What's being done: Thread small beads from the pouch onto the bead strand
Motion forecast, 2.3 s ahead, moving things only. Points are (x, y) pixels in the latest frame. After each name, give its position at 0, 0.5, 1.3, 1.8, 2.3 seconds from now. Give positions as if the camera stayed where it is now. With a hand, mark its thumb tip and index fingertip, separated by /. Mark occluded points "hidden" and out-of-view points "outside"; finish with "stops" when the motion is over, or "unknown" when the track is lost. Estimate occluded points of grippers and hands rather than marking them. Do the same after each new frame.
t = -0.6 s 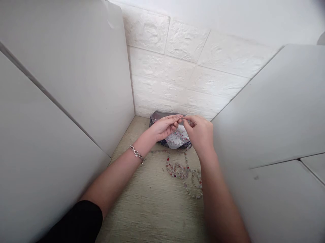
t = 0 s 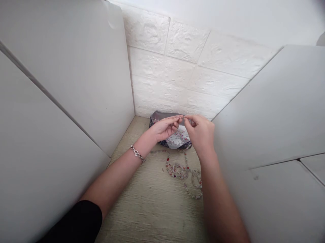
left hand: (179, 119)/(182, 118) (179, 119)/(183, 119) (181, 120)/(182, 122) (183, 120)/(181, 125) (178, 125)/(183, 117)

